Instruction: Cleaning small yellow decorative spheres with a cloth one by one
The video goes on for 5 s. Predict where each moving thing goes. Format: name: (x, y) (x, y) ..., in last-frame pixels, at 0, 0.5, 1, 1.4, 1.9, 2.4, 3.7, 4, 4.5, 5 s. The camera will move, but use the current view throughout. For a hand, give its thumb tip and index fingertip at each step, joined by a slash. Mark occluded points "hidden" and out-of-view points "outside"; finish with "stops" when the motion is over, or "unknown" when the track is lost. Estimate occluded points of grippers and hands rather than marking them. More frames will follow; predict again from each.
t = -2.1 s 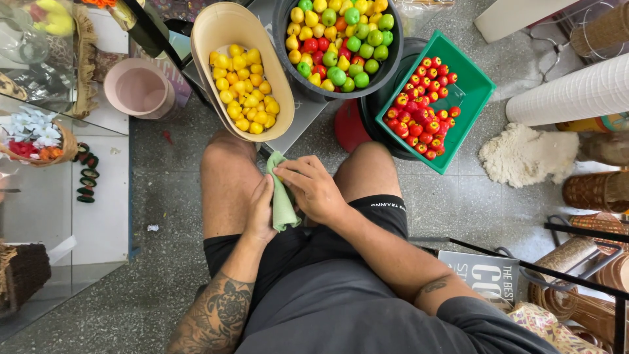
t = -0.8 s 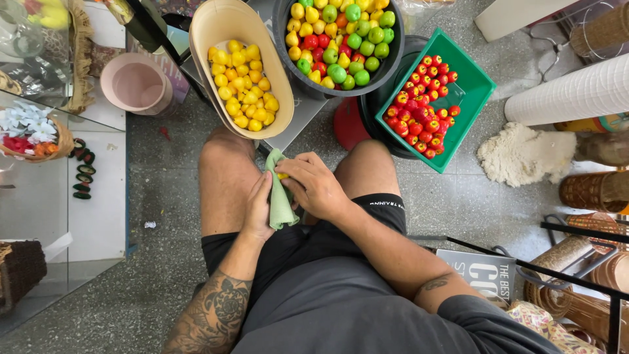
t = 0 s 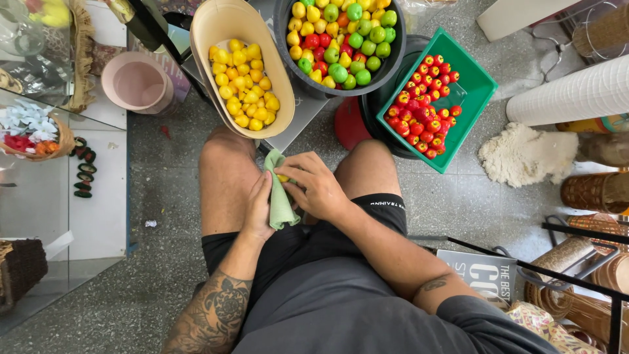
small yellow sphere: (283, 178) (281, 179) (281, 178) (283, 179) (283, 179) (284, 179) (280, 177) (283, 180) (281, 160) hidden
right hand: (281, 181)/(277, 170) (281, 180)/(274, 170) (280, 180)/(275, 171) (280, 184)/(277, 170) (280, 183)/(274, 169) (281, 184)/(274, 170) (285, 186)/(274, 166) (284, 185)/(274, 173) (284, 167)/(280, 149) (319, 71)/(315, 67)

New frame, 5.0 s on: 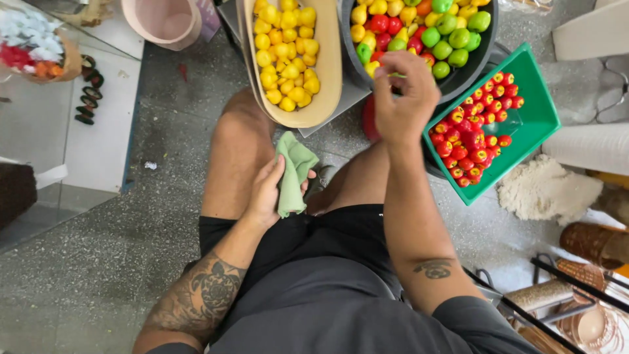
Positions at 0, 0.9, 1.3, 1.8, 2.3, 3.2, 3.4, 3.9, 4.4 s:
light green cloth: (293, 174) (278, 172) (277, 190) (289, 233) (296, 294) (321, 291) (327, 275) (331, 266) (342, 264)
small yellow sphere: hidden (363, 13) (327, 158) (314, 273) outside (349, 293) (356, 272) (366, 264) hidden
left hand: (282, 157)/(301, 157) (268, 157)/(288, 157) (269, 169)/(295, 169) (284, 222)/(295, 204) (294, 286)/(303, 257) (334, 276)/(343, 273) (337, 256)/(345, 255) (344, 244)/(346, 249) (347, 244)/(359, 218)
right hand: (384, 66)/(382, 61) (364, 24)/(361, 10) (324, 169)/(330, 145) (312, 277)/(310, 268) outside (343, 303)/(340, 299) (347, 285)/(346, 278) (361, 274)/(357, 272) (365, 267)/(363, 268)

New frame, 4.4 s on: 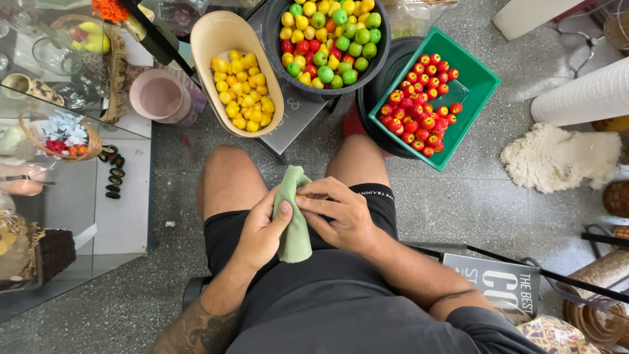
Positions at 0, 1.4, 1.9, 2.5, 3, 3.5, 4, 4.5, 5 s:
light green cloth: (294, 217) (298, 224) (299, 223) (299, 225) (300, 227) (299, 232) (301, 233) (303, 237) (307, 239)
small yellow sphere: hidden (301, 208) (301, 204) (301, 199) (304, 206) (306, 216) (307, 220) (309, 223) (313, 223)
left hand: (289, 196)/(301, 180) (289, 202)/(305, 201) (289, 200)/(308, 197) (291, 200)/(309, 199) (297, 206)/(302, 217) (293, 205)/(302, 220) (291, 208)/(308, 209) (298, 211)/(306, 220) (304, 221)/(307, 225)
right hand: (299, 204)/(294, 201) (302, 208)/(296, 202) (301, 208)/(294, 198) (302, 208)/(299, 203) (304, 214)/(302, 204) (310, 216)/(302, 210) (308, 220)/(299, 212) (306, 227)/(302, 216) (314, 228)/(308, 215)

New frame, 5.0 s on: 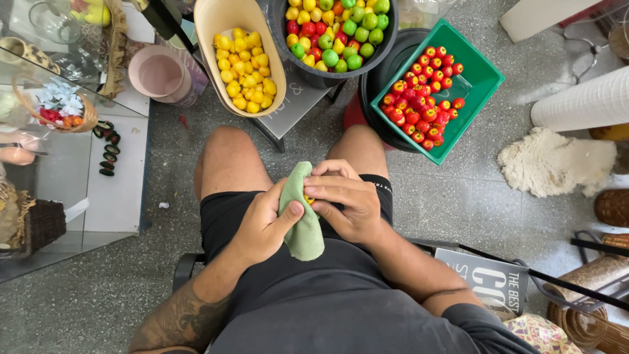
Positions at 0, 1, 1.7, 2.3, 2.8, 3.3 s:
light green cloth: (302, 214) (297, 215) (300, 225) (306, 256) (292, 243) (283, 204)
small yellow sphere: (309, 198) (305, 191) (308, 207) (315, 245) (302, 232) (292, 183)
left hand: (300, 196)/(303, 201) (300, 196)/(291, 210) (296, 202)/(301, 211) (303, 240)/(303, 227) (293, 218)/(297, 228) (284, 182)/(290, 190)
right hand: (310, 203)/(304, 190) (312, 197)/(305, 186) (309, 218)/(301, 204) (314, 260)/(313, 237) (306, 236)/(297, 224) (298, 190)/(292, 177)

